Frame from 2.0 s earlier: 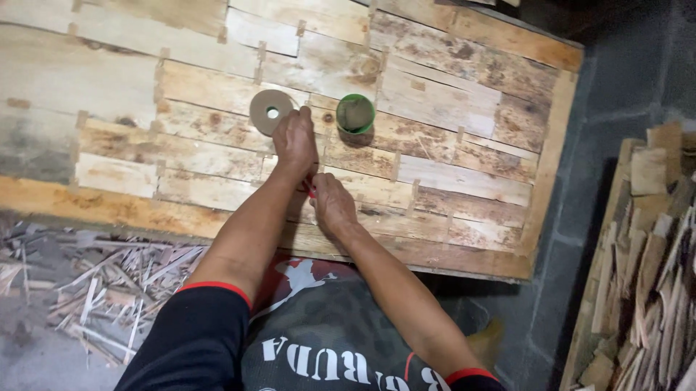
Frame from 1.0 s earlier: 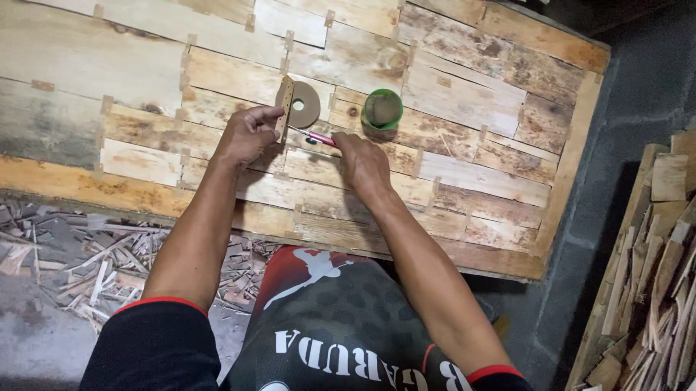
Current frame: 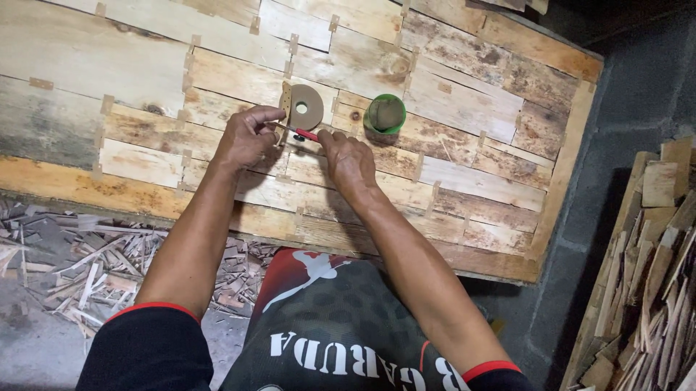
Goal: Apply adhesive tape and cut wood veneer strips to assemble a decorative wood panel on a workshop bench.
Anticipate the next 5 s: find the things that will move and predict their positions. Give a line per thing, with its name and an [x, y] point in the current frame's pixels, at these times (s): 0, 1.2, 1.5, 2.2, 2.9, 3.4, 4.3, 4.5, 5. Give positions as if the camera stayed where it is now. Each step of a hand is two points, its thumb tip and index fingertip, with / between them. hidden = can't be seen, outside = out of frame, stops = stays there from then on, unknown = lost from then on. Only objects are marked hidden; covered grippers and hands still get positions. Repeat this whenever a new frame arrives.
red utility knife: [310, 136] [348, 188] stops
small piece of brown tape: hidden [342, 162] [374, 152] [404, 123] stops
left hand: [273, 138]/[284, 114] [339, 161]/[340, 132] [370, 143]/[369, 124] [397, 116]/[396, 86] [397, 118]/[384, 102] [399, 116]/[384, 97] [396, 114]/[392, 85] [392, 110]/[389, 86] [391, 105]/[390, 94]
right hand: [335, 151]/[326, 139] [348, 164]/[343, 158] [379, 155]/[376, 150] [407, 127]/[415, 120] [404, 125]/[419, 122] [413, 134]/[426, 134] [414, 130]/[426, 122] [412, 142]/[417, 119] [396, 147]/[406, 118]

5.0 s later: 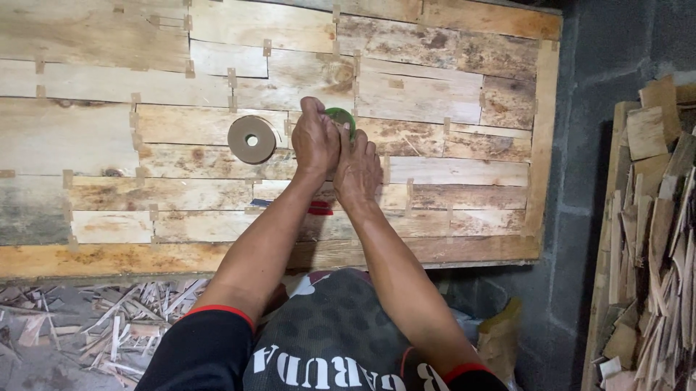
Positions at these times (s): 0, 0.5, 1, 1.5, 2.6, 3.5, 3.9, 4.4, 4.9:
small piece of brown tape: [340, 131] [339, 133] [401, 157] [488, 142] [459, 87] [455, 86] [453, 80] [455, 87] [458, 70]
left hand: [326, 117]/[319, 107] [328, 136]/[309, 124] [396, 150]/[381, 140] [462, 154]/[451, 138] [465, 126]/[454, 95] [465, 121]/[456, 92] [462, 121]/[455, 92] [462, 116]/[457, 90] [431, 195]/[423, 171]
right hand: [344, 156]/[346, 125] [354, 151]/[358, 133] [407, 151]/[406, 154] [492, 134]/[489, 136] [463, 82]/[466, 83] [454, 85]/[466, 80] [453, 81]/[469, 75] [455, 91]/[471, 73] [459, 102]/[476, 61]

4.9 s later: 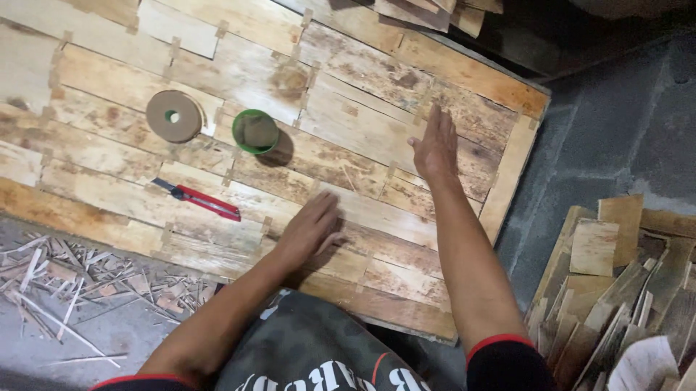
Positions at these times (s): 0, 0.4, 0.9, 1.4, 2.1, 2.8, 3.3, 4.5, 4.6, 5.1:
brown tape roll: [173, 116] [173, 116] [173, 116] [173, 116] [138, 128] [113, 141] stops
red utility knife: [200, 200] [200, 200] [189, 203] [185, 213] [180, 218] [188, 213] [158, 168] [91, 167] [90, 167] [115, 199]
left hand: [339, 234]/[337, 206] [200, 258]/[180, 227] [128, 183]/[124, 178] [174, 128]/[177, 120] [181, 117]/[184, 109] [125, 150]/[123, 134] [115, 162]/[125, 133] [113, 177]/[127, 138] [115, 178]/[128, 141] [105, 177]/[94, 144]
right hand: [409, 142]/[436, 104] [341, 184]/[362, 165] [207, 218]/[204, 208] [195, 220]/[195, 212] [202, 223]/[200, 220] [217, 218]/[212, 214] [203, 176]/[199, 169] [161, 168]/[156, 164] [155, 176]/[163, 169] [185, 204]/[183, 192]

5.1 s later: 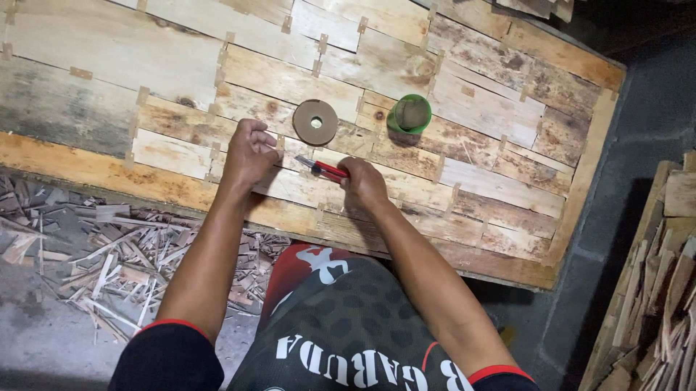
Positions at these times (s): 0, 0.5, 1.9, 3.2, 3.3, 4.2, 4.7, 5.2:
red utility knife: [329, 169] [343, 194] stops
small piece of brown tape: [278, 144] [340, 155] [416, 131] [412, 123] [414, 123] [406, 110] [434, 147] [569, 206]
left hand: [279, 157]/[267, 127] [332, 156]/[333, 141] [412, 120]/[399, 109] [402, 113]/[398, 87] [403, 112]/[398, 87] [395, 103]/[386, 91] [429, 142]/[417, 129] [477, 203]/[478, 193]
right hand: [343, 181]/[340, 170] [348, 159]/[347, 154] [418, 134]/[432, 135] [425, 143]/[439, 127] [422, 149]/[426, 122] [419, 159]/[419, 116] [443, 144]/[440, 146] [575, 199]/[574, 199]

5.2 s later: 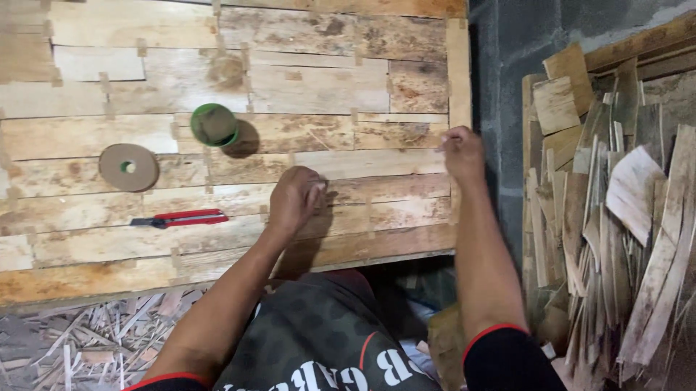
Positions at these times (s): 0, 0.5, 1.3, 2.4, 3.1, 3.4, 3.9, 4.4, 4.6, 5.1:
small piece of brown tape: [442, 146] [442, 123] stops
left hand: [315, 186]/[313, 174] [369, 189]/[381, 164] [442, 170]/[451, 139] [446, 172]/[446, 140] [439, 175]/[453, 138] [438, 173]/[454, 140] [433, 168]/[450, 136] [435, 167]/[449, 136] [434, 167]/[450, 137] [431, 176]/[439, 143]
right hand: [444, 135]/[445, 136] [445, 118]/[447, 118] [444, 120]/[448, 118] [437, 125]/[454, 117] [439, 123]/[454, 118] [438, 121]/[454, 116] [438, 118]/[454, 114] [439, 120]/[453, 116] [438, 124]/[458, 114] [439, 124]/[458, 110]

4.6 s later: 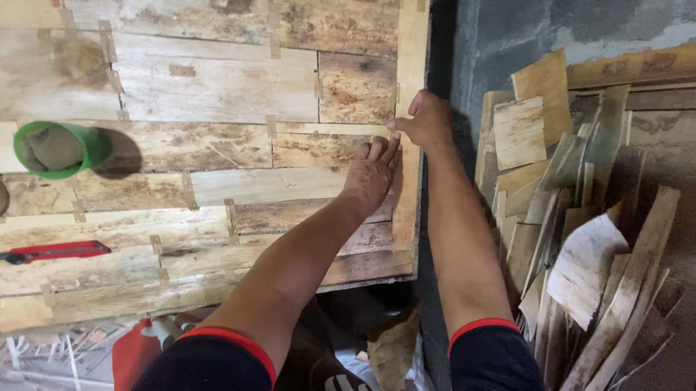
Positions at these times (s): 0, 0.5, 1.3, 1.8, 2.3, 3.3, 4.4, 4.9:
brown tape roll: [3, 197] [3, 197] [3, 197] [3, 197] [3, 197] outside outside outside
red utility knife: [57, 252] [57, 252] [57, 252] [57, 252] [57, 252] [4, 242] [21, 239] [18, 241]
small piece of brown tape: [393, 125] [395, 125] [404, 111] hidden hidden hidden hidden hidden
left hand: [377, 183]/[399, 148] [372, 193]/[384, 155] [177, 275]/[160, 238] [155, 288]/[135, 248] outside outside outside outside
right hand: [390, 126]/[415, 116] [391, 127]/[415, 113] [410, 138]/[420, 108] [390, 221]/[413, 202] [166, 234]/[159, 224] [55, 240]/[51, 233] [67, 238]/[61, 231] [70, 243]/[60, 232]

